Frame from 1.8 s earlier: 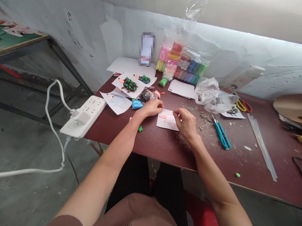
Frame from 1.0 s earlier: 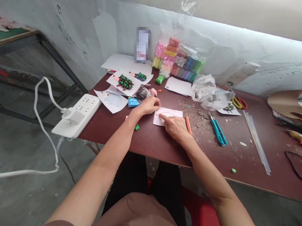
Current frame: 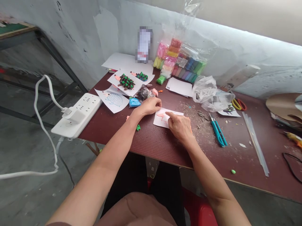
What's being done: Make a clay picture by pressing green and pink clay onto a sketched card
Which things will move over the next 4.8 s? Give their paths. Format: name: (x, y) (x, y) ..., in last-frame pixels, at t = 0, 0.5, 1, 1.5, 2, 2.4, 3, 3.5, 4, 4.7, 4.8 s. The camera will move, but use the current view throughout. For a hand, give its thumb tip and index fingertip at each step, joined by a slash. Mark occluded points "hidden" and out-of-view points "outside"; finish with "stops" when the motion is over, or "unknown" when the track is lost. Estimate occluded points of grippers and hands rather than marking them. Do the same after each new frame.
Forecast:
right hand: (171, 119)/(165, 113) (168, 120)/(161, 113) (166, 120)/(160, 114) (166, 121)/(159, 115) (165, 121)/(159, 115) (168, 120)/(162, 113) (164, 122)/(158, 115) (165, 122)/(159, 114) (164, 122)/(157, 115) (168, 121)/(163, 115) (167, 121)/(162, 114)

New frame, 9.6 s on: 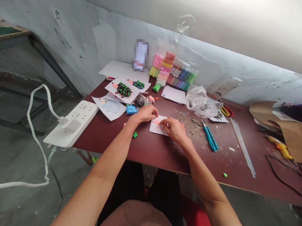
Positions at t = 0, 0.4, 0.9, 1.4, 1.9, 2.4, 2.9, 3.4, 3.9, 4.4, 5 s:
right hand: (163, 124)/(160, 125) (163, 124)/(159, 125) (160, 127)/(155, 122) (160, 127)/(155, 121) (158, 128)/(154, 122) (160, 128)/(155, 122) (159, 127)/(154, 121) (158, 129)/(153, 122) (158, 128)/(153, 122) (165, 125)/(160, 121) (163, 127)/(156, 122)

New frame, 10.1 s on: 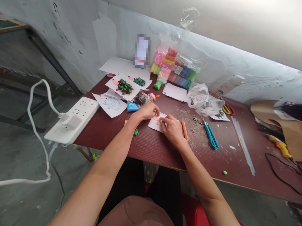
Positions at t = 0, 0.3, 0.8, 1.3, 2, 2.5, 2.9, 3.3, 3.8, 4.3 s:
green clay piece: hidden hidden hidden hidden hidden hidden (156, 105) (158, 109) (164, 109) (153, 98)
left hand: (153, 114)/(158, 116) (153, 113)/(158, 116) (153, 114)/(158, 116) (153, 113)/(158, 116) (153, 113)/(158, 115) (156, 108)/(158, 109) (159, 105)/(159, 99) (163, 105)/(160, 101) (168, 107)/(166, 107) (157, 93)/(155, 94)
right hand: (163, 121)/(158, 121) (162, 122)/(157, 120) (162, 123)/(159, 124) (163, 123)/(159, 124) (167, 120)/(164, 120) (165, 117)/(166, 124) (152, 124)/(150, 127) (157, 115)/(158, 119) (162, 110)/(164, 116) (159, 97)/(162, 103)

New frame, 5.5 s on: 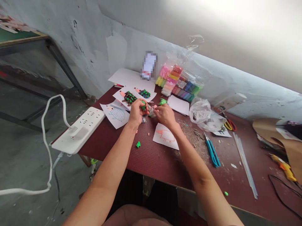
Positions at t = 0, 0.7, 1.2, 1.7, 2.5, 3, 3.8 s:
green clay piece: (143, 106) (151, 111) (152, 110) (155, 115) (155, 115) (155, 114) (153, 113)
small clear plastic wrapper: (152, 110) (161, 113) (163, 113) (166, 117) stops
left hand: (146, 103)/(145, 104) (162, 113)/(161, 111) (162, 112)/(158, 112) (166, 118)/(164, 119) (163, 118)/(161, 118) (165, 117)/(164, 118) (165, 112)/(160, 114)
right hand: (155, 110)/(154, 110) (163, 113)/(163, 114) (168, 112)/(168, 116) (168, 113)/(168, 116) (170, 112)/(170, 115) (168, 113)/(170, 119) (167, 113)/(168, 117)

